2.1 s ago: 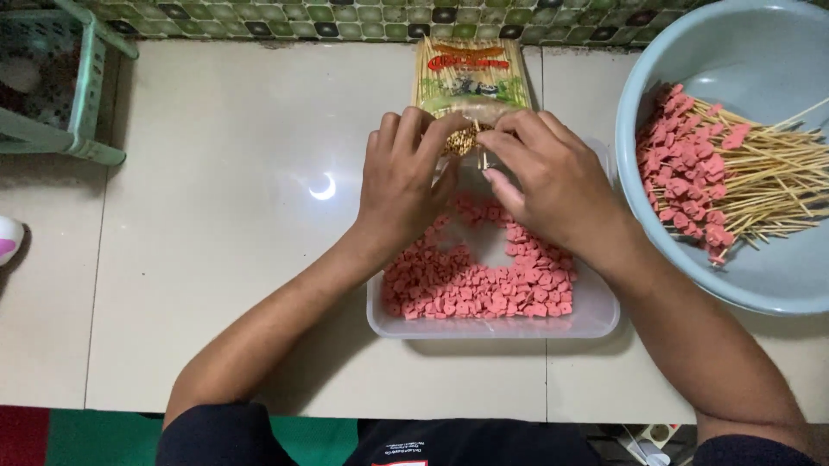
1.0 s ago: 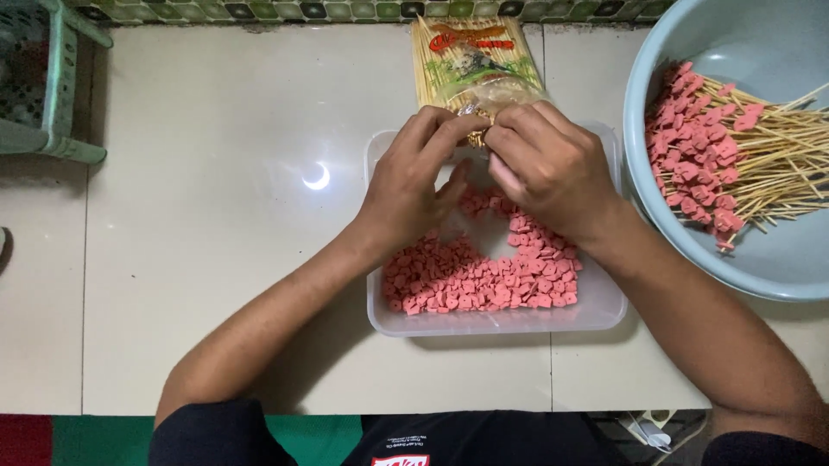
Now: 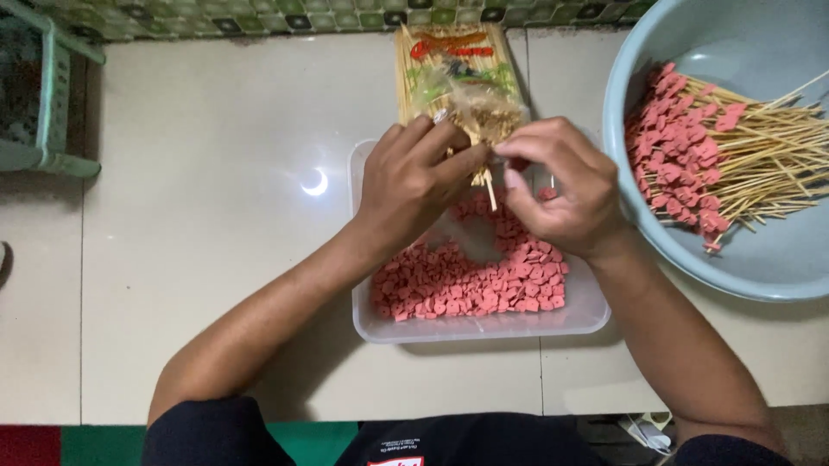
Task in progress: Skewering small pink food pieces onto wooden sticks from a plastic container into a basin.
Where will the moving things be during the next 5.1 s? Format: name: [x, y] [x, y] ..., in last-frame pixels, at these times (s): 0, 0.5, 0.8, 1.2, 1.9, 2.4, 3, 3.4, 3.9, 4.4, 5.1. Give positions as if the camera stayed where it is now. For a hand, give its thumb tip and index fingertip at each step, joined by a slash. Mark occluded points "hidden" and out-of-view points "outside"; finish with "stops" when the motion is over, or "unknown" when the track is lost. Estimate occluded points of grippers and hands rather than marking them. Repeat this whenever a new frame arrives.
bundle of wooden skewers: [484, 171] [494, 193] [499, 185] [530, 201] [630, 234] [586, 194] [571, 239] [591, 270] [619, 260] [629, 227] [560, 218]
left hand: [469, 157]/[486, 144] [490, 199]/[510, 182] [500, 208]/[508, 152] [490, 179]/[504, 132] [483, 242]/[492, 177] [429, 149]/[490, 127] [455, 163]/[471, 151] [433, 220]/[482, 195] [462, 237]/[458, 223] [469, 217]/[467, 202] [454, 217]/[453, 211]
right hand: [510, 162]/[504, 149] [474, 174]/[474, 151] [472, 190]/[481, 154] [499, 185]/[504, 174] [605, 234]/[615, 228] [555, 192]/[557, 184] [534, 235]/[543, 229] [557, 264]/[567, 257] [579, 260]/[589, 249] [599, 227]/[601, 221] [520, 222]/[522, 208]

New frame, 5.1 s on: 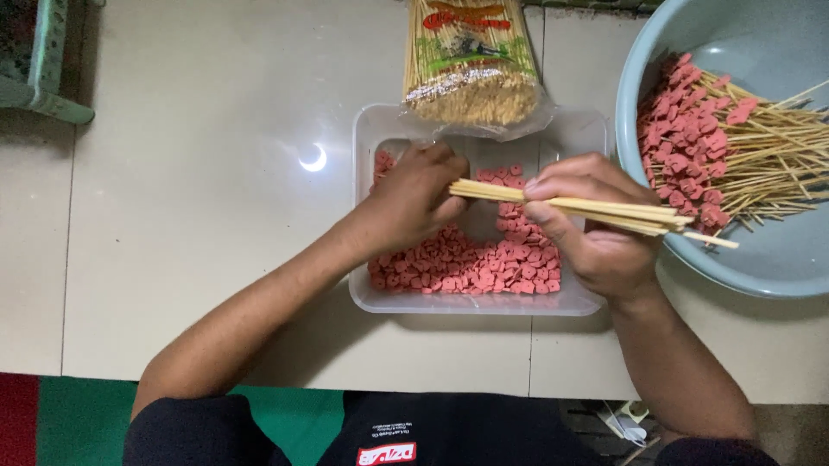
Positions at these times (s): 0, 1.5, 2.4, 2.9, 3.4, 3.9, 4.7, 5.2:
bundle of wooden skewers: [570, 206] [485, 204] [474, 207] [503, 219] [511, 220] [528, 227] [519, 210] [520, 204]
left hand: [457, 199]/[456, 193] [480, 224]/[481, 208] [458, 220]/[456, 189] [484, 165]/[491, 162] [491, 173]/[511, 180] [491, 149]/[517, 154] [418, 167]/[445, 165] [403, 204]/[431, 187]
right hand: [528, 207]/[533, 193] [499, 224]/[505, 167] [502, 218]/[488, 211] [496, 228]/[493, 230] [498, 232]/[482, 232] [499, 234]/[500, 238] [506, 221]/[502, 220] [500, 209]/[486, 197]

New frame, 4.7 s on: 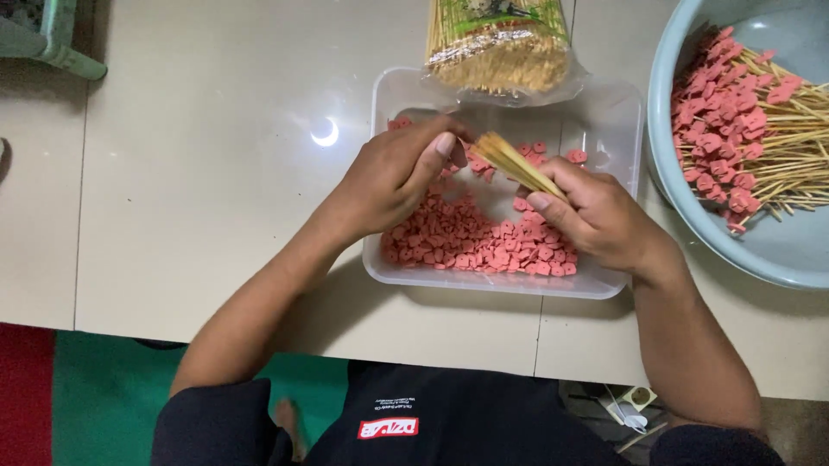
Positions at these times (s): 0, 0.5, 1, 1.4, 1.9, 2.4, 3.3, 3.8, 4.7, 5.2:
bundle of wooden skewers: [544, 189] [546, 183] [543, 186] [544, 183] [563, 181] [565, 177] [561, 175] [596, 157] [553, 166] [538, 137]
small pink food piece: hidden hidden hidden hidden [481, 129] [480, 123] [491, 144] [479, 138] [457, 130] [448, 125]
single wooden skewer: hidden hidden hidden hidden hidden [538, 167] [541, 176] [524, 180] [509, 150] [508, 143]
left hand: [443, 138]/[470, 138] [421, 179]/[450, 162] [410, 178]/[434, 151] [410, 179]/[438, 150] [486, 141]/[484, 119] [484, 133]/[487, 105] [480, 140]/[485, 138] [465, 147]/[465, 138] [442, 134]/[444, 130] [448, 224]/[440, 212]
right hand: [530, 200]/[525, 199] [524, 188]/[510, 174] [525, 199]/[511, 168] [531, 195]/[518, 169] [553, 199]/[547, 169] [552, 194]/[552, 168] [546, 189]/[545, 169] [572, 161]/[561, 161] [548, 165]/[553, 169] [530, 160]/[533, 152]

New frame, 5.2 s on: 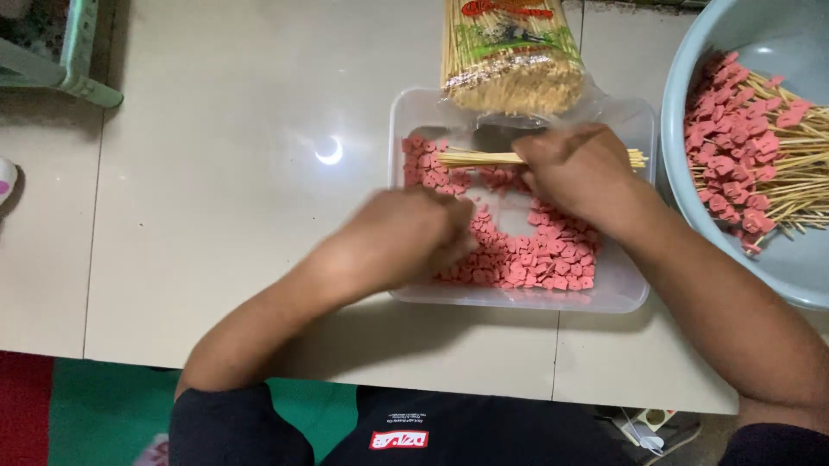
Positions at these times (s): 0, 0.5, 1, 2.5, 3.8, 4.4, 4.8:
bundle of wooden skewers: [541, 158] [526, 161] [530, 215] [536, 200] [553, 194] [559, 203] [561, 201]
small pink food piece: [455, 147] [445, 143] [436, 139] [436, 139] hidden hidden hidden
left hand: [457, 243]/[449, 231] [445, 221]/[464, 210] [443, 211]/[456, 201] [451, 208]/[465, 193] [481, 178]/[486, 170] [477, 144]/[489, 127] [480, 150]/[488, 130]
right hand: [534, 179]/[537, 172] [516, 178]/[522, 169] [524, 228]/[510, 204] [539, 219]/[520, 193] [539, 212]/[538, 189] stops

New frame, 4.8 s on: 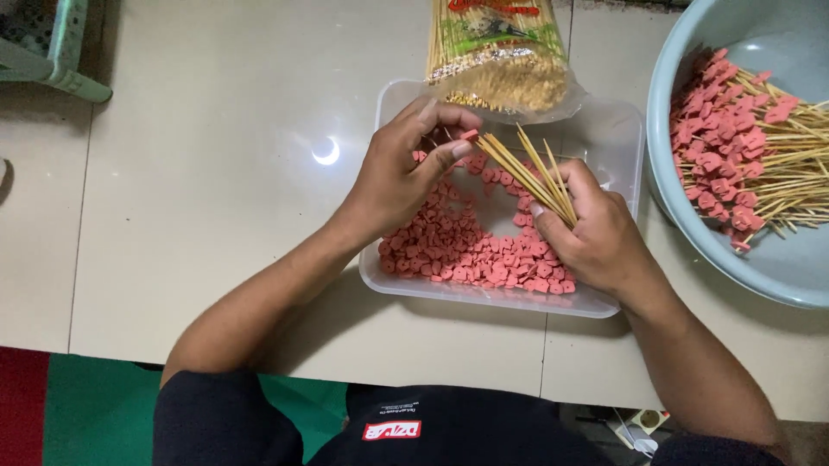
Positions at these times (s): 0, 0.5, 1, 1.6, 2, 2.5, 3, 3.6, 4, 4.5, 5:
bundle of wooden skewers: [551, 195] [551, 186] [550, 188] [550, 187] [564, 172] [597, 191] [660, 259] [610, 256] [555, 186] [548, 169] [552, 167]
small pink food piece: [469, 135] [476, 134] [473, 138] [476, 148] [469, 142] [467, 140] [459, 135] [454, 131] stops
single wooden skewer: hidden hidden [525, 179] [524, 186] [517, 186] [518, 179] [521, 172] [525, 163] [513, 170] [507, 164] [507, 161]
left hand: [468, 142]/[477, 121] [467, 136]/[482, 122] [465, 134]/[477, 122] [469, 142]/[471, 133] [459, 134]/[463, 134] [456, 135]/[460, 142] [447, 131]/[451, 135] [443, 127]/[445, 129] stops
right hand: [533, 211]/[533, 188] [537, 199]/[536, 191] [534, 198]/[539, 190] [530, 196]/[535, 193] [544, 182]/[555, 180] [571, 186]/[590, 188] [607, 219]/[634, 222] [586, 220]/[574, 211] [544, 186]/[539, 150] [569, 179]/[546, 161] [570, 178]/[546, 153]

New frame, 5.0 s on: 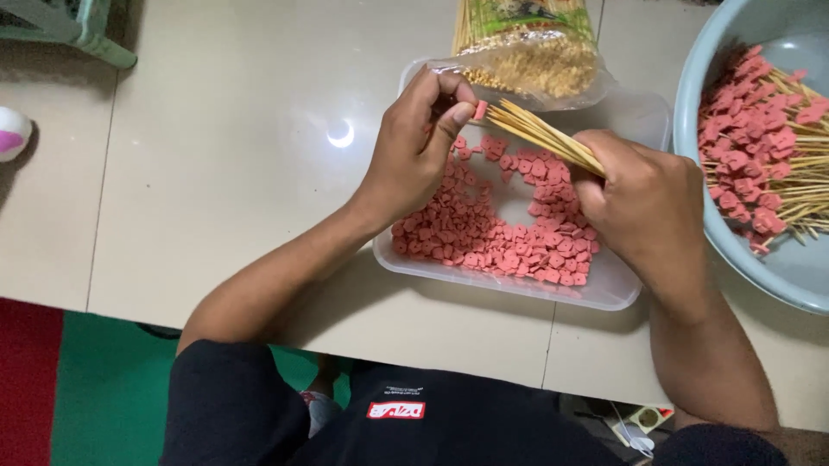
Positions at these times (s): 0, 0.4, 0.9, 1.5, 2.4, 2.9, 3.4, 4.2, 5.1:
bundle of wooden skewers: [580, 155] [582, 155] [581, 157] [566, 152] [532, 162] [539, 190] [538, 201] [567, 181] [582, 190]
small pink food piece: [481, 111] [482, 112] [481, 111] [471, 119] [458, 123] [452, 124] [452, 124] hidden hidden
small pink food piece: hidden hidden hidden hidden hidden hidden hidden [485, 143] [475, 122]
left hand: [470, 104]/[473, 108] [466, 106]/[473, 110] [467, 107]/[471, 109] [450, 119]/[463, 109] [454, 201]/[459, 194] [441, 188]/[466, 169] [429, 190]/[455, 179] [481, 160]/[481, 152] [465, 130]/[463, 119]
right hand: [598, 167]/[576, 140] [599, 170]/[577, 146] [596, 169]/[577, 145] [575, 172]/[580, 173] [525, 180]/[518, 162] [532, 213]/[525, 200] [537, 221]/[526, 212] [556, 200]/[536, 183] [564, 211]/[562, 191]

